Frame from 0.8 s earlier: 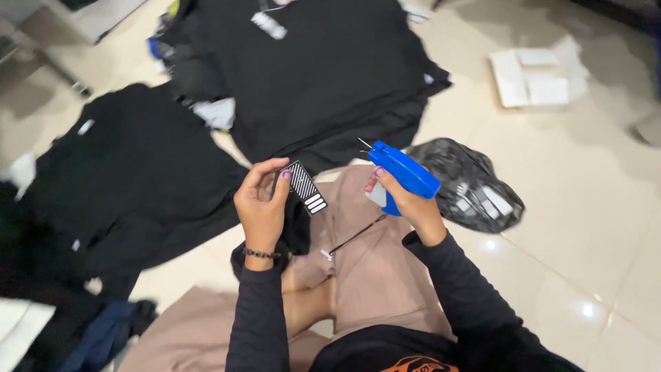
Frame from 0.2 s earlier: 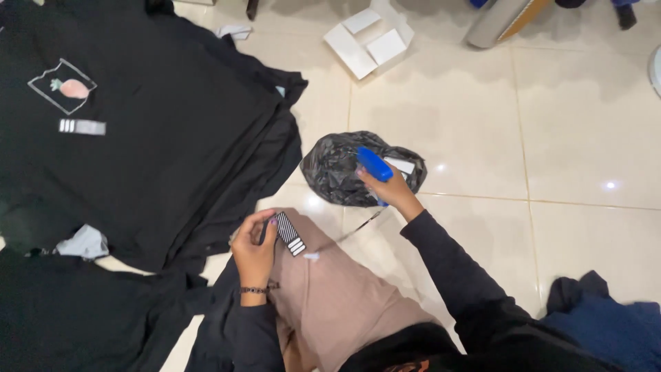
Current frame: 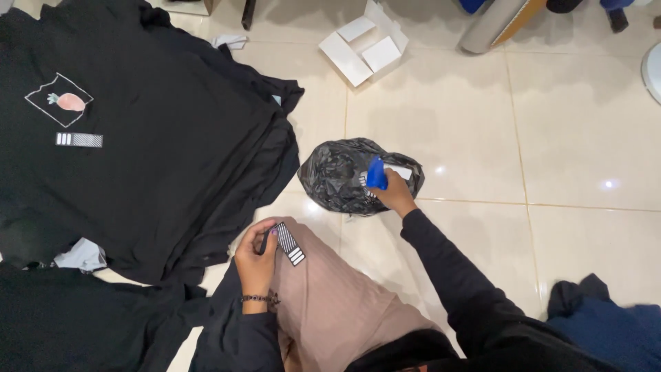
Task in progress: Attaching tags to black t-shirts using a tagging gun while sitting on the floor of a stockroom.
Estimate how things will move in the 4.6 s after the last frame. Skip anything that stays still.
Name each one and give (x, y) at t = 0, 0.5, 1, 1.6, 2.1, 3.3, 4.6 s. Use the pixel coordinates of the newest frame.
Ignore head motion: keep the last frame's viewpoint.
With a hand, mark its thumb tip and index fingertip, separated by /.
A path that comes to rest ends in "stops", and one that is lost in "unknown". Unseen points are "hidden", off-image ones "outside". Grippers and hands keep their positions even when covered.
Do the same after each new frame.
blue tagging gun: (377, 175) (372, 181) (365, 192) (365, 192) (365, 192) (365, 192) hidden
black t-shirt with striped tag: (221, 318) (219, 323) (201, 366) outside outside outside (140, 210)
left hand: (276, 232)/(273, 221) (277, 234)/(272, 221) (255, 251)/(246, 238) outside outside outside outside
right hand: (368, 186)/(380, 174) (371, 194)/(383, 178) (304, 198)/(300, 188) (149, 358)/(141, 354) outside (27, 246)/(3, 255) outside

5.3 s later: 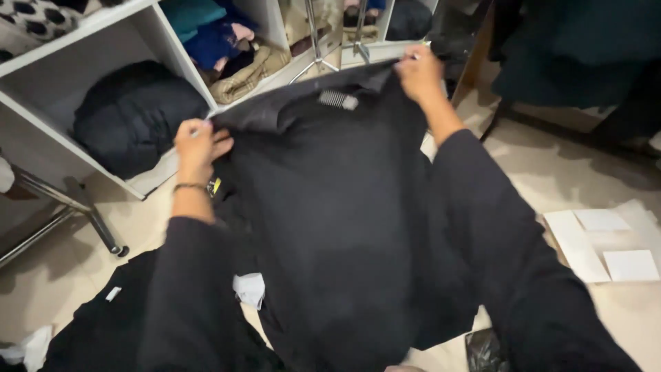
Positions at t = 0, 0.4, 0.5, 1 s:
black t-shirt with striped tag: (328, 222) (342, 240) (339, 241) (348, 242)
left hand: (215, 132)/(207, 127) (300, 229)/(281, 204) (296, 239)/(280, 216) (337, 274)/(317, 248)
right hand: (393, 76)/(410, 52) (373, 190)/(368, 167) (385, 197)/(384, 178) (391, 230)/(391, 209)

